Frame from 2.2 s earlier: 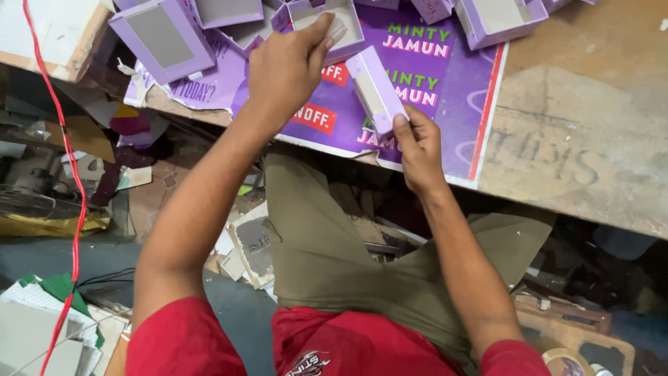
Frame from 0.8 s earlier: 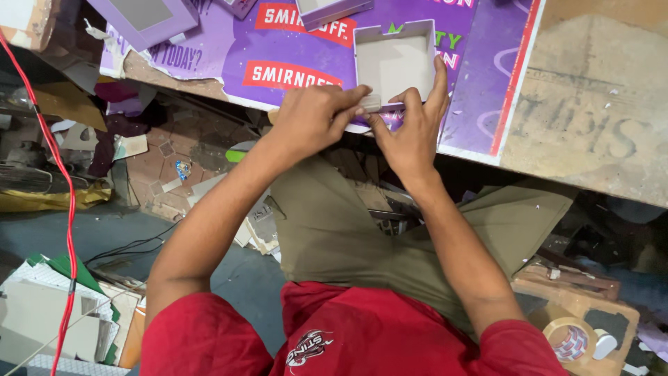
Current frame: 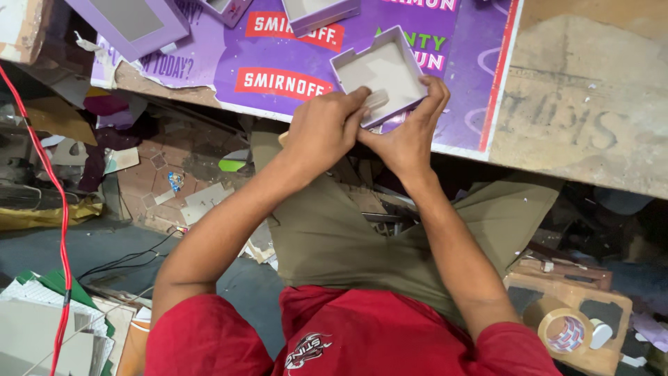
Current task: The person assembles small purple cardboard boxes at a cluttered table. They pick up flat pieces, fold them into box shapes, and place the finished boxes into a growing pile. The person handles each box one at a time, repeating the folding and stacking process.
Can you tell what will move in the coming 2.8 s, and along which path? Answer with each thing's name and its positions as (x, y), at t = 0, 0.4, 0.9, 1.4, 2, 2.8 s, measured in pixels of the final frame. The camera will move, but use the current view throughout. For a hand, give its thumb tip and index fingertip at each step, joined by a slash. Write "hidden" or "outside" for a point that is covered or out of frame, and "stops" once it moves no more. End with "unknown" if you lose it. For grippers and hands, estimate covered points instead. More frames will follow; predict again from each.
small wooden-handled brush: (372, 101) (426, 71) (429, 74) (417, 75) (328, 69) (365, 76)
small purple cardboard box: (378, 78) (374, 63) (377, 64) (388, 77) (380, 72) (413, 45)
left hand: (359, 105)/(363, 86) (411, 71)/(419, 53) (416, 79)/(421, 62) (401, 77)/(412, 57) (366, 94)/(335, 54) (354, 89)/(356, 67)
right hand: (355, 117)/(424, 76) (357, 120)/(443, 66) (359, 120)/(449, 65) (361, 123)/(451, 62) (371, 119)/(428, 77) (430, 91)/(472, 41)

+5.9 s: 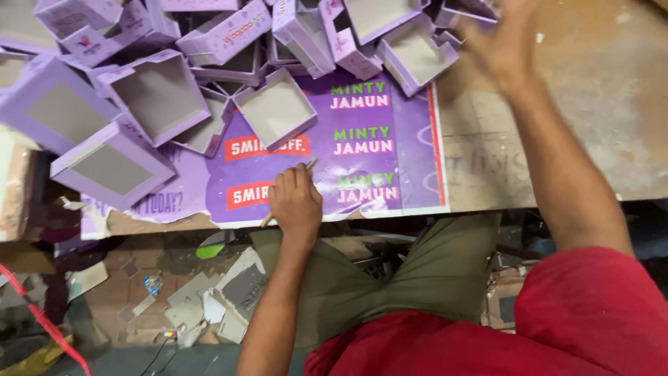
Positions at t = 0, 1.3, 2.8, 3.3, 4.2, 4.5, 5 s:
small wooden-handled brush: (308, 167) (393, 167) (418, 139) (398, 135) (417, 129) (384, 112) (380, 112)
small purple cardboard box: hidden (438, 120) (431, 124) (450, 134) (445, 131) (444, 148) (404, 157)
left hand: (309, 173)/(303, 165) (384, 168)/(385, 156) (406, 148)/(414, 134) (390, 144)/(397, 125) (412, 138)/(426, 119) (382, 117)/(382, 100) (379, 120)/(375, 97)

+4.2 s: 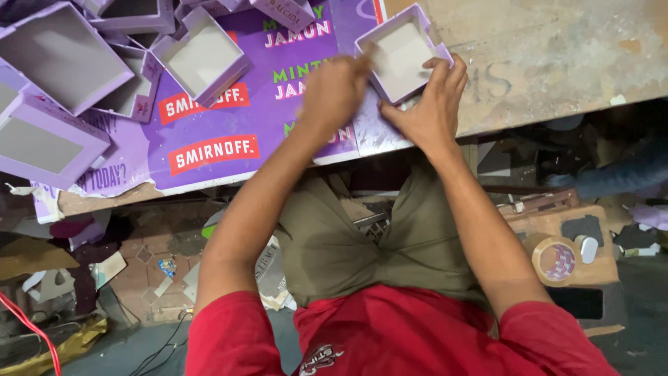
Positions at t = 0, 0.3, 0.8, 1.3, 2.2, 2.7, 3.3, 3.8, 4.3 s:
small wooden-handled brush: (365, 57) (315, 43) (295, 40) (252, 58) (261, 54) (187, 104) (267, 98) (232, 94) (205, 112)
small purple cardboard box: (403, 54) (398, 73) (350, 89) (283, 91) (291, 103) (295, 96) (302, 92) (299, 88) outside
left hand: (361, 70)/(373, 44) (313, 49)/(311, 29) (295, 49)/(287, 22) (250, 65)/(245, 41) (262, 69)/(260, 40) (190, 111)/(178, 93) (261, 120)/(261, 90) (227, 120)/(219, 91) (205, 135)/(191, 110)
right hand: (385, 103)/(429, 66) (393, 112)/(418, 100) (356, 110)/(347, 101) (286, 124)/(273, 107) (297, 119)/(283, 101) (289, 153)/(282, 122) (303, 144)/(330, 72) (303, 141)/(332, 78) (183, 7)/outside

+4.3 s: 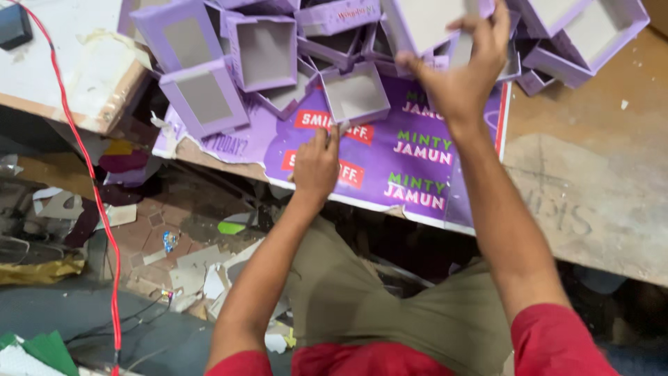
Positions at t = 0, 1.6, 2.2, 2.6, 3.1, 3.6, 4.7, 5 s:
small wooden-handled brush: (340, 131) (339, 128) (341, 131) (335, 129) (337, 131) (347, 140) (391, 161) (370, 140)
small purple cardboard box: (436, 19) (476, 30) (430, 23) (430, 23) (430, 23) (430, 23) hidden hidden
small purple cardboard box: outside outside outside outside (649, 196) (558, 157) (409, 129) (410, 129)
left hand: (329, 146)/(332, 124) (330, 144)/(331, 125) (336, 140)/(336, 125) (327, 143)/(327, 131) (330, 141)/(330, 131) (344, 147)/(337, 146) (380, 171)/(387, 155) (364, 154)/(370, 133)
right hand: (403, 64)/(453, 39) (457, 20)/(474, 16) (484, 95)/(523, 64) unknown

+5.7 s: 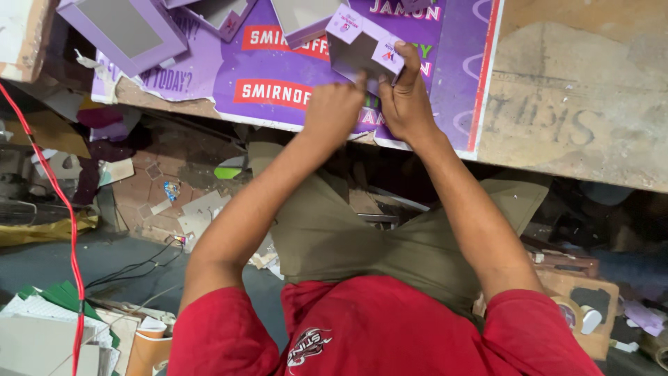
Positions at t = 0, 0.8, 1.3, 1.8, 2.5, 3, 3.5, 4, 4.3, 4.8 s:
small wooden-handled brush: (361, 81) (373, 95) (305, 37) (374, 94) (309, 38) (354, 93) (375, 7) (383, 39) (398, 64) (336, 16)
small purple cardboard box: (364, 47) (366, 43) (363, 53) (367, 51) (369, 53) (360, 63) (381, 66) (379, 53) (372, 43) (358, 81)
left hand: (353, 96)/(356, 84) (365, 103)/(370, 91) (297, 56)/(300, 20) (353, 103)/(368, 73) (301, 57)/(305, 27) (340, 115)/(349, 77) (371, 19)/outside (368, 50)/(382, 23) (376, 60)/(387, 34) (326, 36)/(327, 15)
right hand: (385, 78)/(402, 43) (388, 68)/(407, 35) (352, 107)/(415, 31) (362, 97)/(410, 45) (360, 103)/(404, 55) (382, 98)/(380, 98) (395, 81)/(380, 75) (390, 83)/(376, 72) (385, 80)/(371, 75) (366, 111)/(362, 97)

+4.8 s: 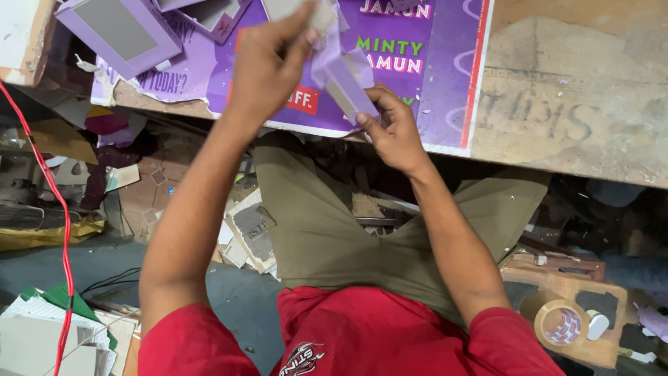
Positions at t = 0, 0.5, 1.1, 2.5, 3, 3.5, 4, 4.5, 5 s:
small wooden-handled brush: (323, 17) (382, 90) (305, 65) (300, 53) (381, 40) (382, 48) (353, 90) (319, 136) outside
small purple cardboard box: (345, 81) (359, 58) (396, 62) (348, 79) (352, 84) (348, 86) (346, 80) (346, 94) outside
left hand: (314, 36)/(314, 15) (357, 94)/(371, 64) (301, 71)/(293, 39) (302, 62)/(295, 42) (364, 50)/(375, 35) (363, 65)/(370, 46) (337, 94)/(351, 82) (323, 145)/(314, 127) outside
right hand: (357, 113)/(353, 99) (368, 108)/(360, 102) (440, 59)/(421, 46) (369, 126)/(403, 37) (372, 129)/(398, 38) (369, 132)/(395, 36) (372, 129)/(395, 38) (373, 132)/(415, 33) (376, 135)/(416, 43)

